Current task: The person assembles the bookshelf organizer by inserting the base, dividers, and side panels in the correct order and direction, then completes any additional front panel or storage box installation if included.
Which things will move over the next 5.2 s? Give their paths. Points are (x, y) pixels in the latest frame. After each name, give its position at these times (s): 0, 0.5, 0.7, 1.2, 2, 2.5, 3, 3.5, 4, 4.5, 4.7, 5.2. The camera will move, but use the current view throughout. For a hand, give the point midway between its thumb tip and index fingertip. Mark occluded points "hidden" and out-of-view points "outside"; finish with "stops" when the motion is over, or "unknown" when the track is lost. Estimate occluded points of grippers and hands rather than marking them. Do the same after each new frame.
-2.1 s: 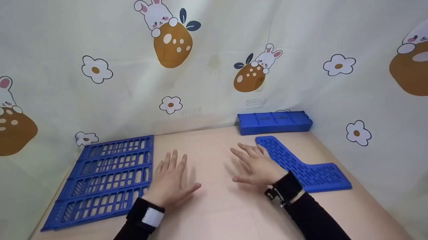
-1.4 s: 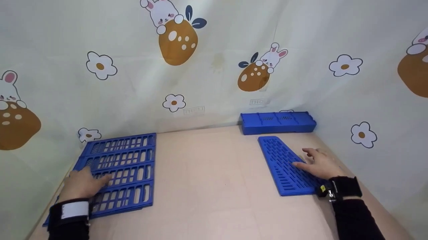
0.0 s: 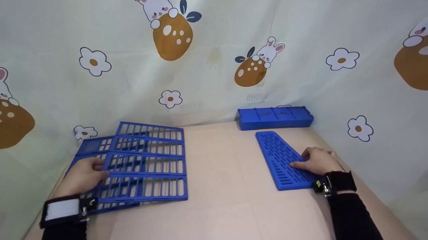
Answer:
blue slotted base panel: (146, 162) (198, 169) (199, 169) (201, 174) (205, 186) (204, 188) (203, 188) (203, 188) stops
blue L-shaped perforated divider: (289, 162) (289, 162) (289, 162) (289, 148) (246, 124) (244, 126) (245, 127) (246, 125) (237, 125) (224, 125) (223, 125) (186, 131)
left hand: (104, 169) (160, 180) (178, 176) (198, 198) (213, 213) (211, 214) (211, 215) stops
right hand: (294, 164) (294, 164) (294, 164) (295, 156) (259, 128) (257, 129) (258, 130) (257, 129) (249, 129) (249, 131) (265, 134) (233, 140)

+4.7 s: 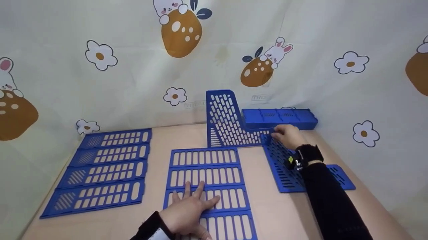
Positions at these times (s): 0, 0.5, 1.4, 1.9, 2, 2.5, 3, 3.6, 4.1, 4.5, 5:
blue L-shaped perforated divider: (229, 125) (192, 129) (187, 126) stops
blue L-shaped perforated divider: (289, 169) (289, 169) (293, 166) (294, 166) (294, 165) (287, 155) (270, 134) (260, 137) (248, 139) (247, 137) (249, 141)
right hand: (269, 135) (237, 140) (293, 160) (296, 161) (296, 161) (286, 148) (279, 133) (269, 134) (255, 138) (275, 146) (287, 149)

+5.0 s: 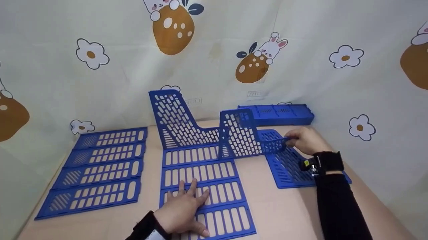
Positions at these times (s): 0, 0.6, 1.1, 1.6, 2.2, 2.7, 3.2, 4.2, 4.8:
blue L-shaped perforated divider: (243, 138) (215, 139) (211, 135) (205, 136) (182, 137) (181, 140) (179, 137) (170, 132) (170, 132)
blue L-shaped perforated divider: (290, 167) (290, 167) (290, 167) (290, 167) (290, 167) (290, 167) (290, 167) (287, 163) (287, 158)
left hand: (209, 213) (208, 213) (192, 197) (187, 200) (186, 200) (173, 187) (173, 191) (174, 181) (165, 193)
right hand: (283, 145) (259, 148) (255, 146) (249, 151) (229, 149) (231, 152) (231, 153) (295, 159) (296, 156)

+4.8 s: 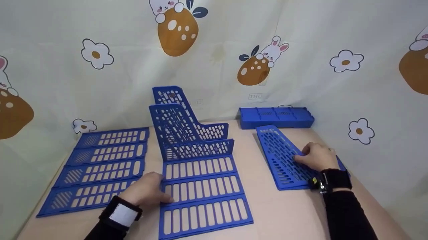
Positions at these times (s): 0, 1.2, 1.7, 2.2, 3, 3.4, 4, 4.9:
blue L-shaped perforated divider: (288, 159) (255, 148) (230, 152) (206, 152) (180, 148) stops
blue L-shaped perforated divider: hidden (306, 169) (306, 169) (306, 169) (306, 169) (290, 164) (291, 164) (262, 151)
left hand: (166, 193) (160, 201) (160, 201) (161, 196) (162, 200) (194, 215) (195, 209) (161, 197)
right hand: (296, 158) (263, 154) (253, 159) (256, 168) (253, 156) (295, 162) (297, 161) (273, 151)

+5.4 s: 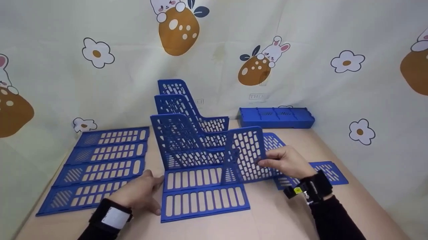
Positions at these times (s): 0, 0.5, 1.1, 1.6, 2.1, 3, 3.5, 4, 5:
blue slotted base panel: (202, 175) (199, 177) (202, 194) (204, 197) (205, 197) (206, 188) (206, 186) (206, 187) (197, 187)
blue L-shaped perforated divider: (249, 160) (236, 163) (209, 163) (183, 171) (186, 156) stops
blue L-shaped perforated divider: (292, 176) (292, 176) (292, 176) (292, 176) (292, 176) (288, 164) (282, 152) (268, 160) (242, 181)
left hand: (161, 196) (162, 196) (161, 196) (161, 198) (163, 202) (171, 196) (170, 193) (168, 194) (166, 193)
right hand: (260, 168) (279, 171) (262, 177) (239, 179) (260, 163) (301, 171) (292, 163) (279, 166) (254, 189)

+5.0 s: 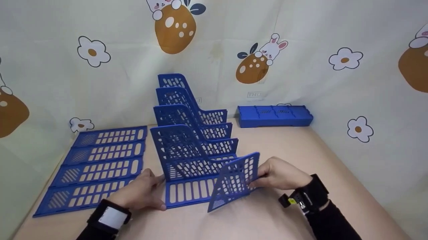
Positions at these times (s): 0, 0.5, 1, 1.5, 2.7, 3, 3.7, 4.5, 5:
blue slotted base panel: (195, 186) (205, 185) (205, 185) (205, 185) (205, 185) (204, 185) (191, 186) (219, 179) (222, 180)
blue L-shaped perforated divider: (236, 181) (275, 163) (280, 164) (281, 164) (277, 162) (258, 171) (228, 179) (186, 180) (186, 186)
left hand: (164, 193) (165, 193) (165, 192) (165, 192) (165, 192) (165, 193) (164, 193) (166, 191) (171, 171)
right hand: (252, 187) (285, 178) (290, 180) (291, 181) (287, 180) (268, 187) (279, 187) (247, 191) (247, 172)

